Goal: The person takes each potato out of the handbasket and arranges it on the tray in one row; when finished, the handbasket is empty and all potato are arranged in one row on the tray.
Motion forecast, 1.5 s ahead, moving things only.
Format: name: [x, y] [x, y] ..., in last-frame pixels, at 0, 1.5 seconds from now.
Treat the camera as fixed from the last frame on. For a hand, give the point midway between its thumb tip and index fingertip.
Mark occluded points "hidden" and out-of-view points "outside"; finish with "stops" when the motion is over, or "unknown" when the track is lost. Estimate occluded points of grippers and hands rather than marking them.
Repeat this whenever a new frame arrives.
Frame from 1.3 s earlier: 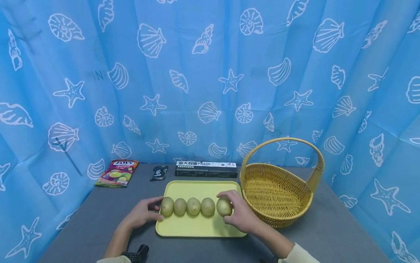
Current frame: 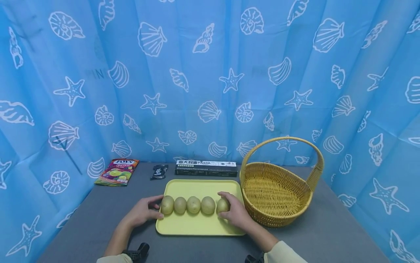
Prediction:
right hand: [223, 205] [234, 212]

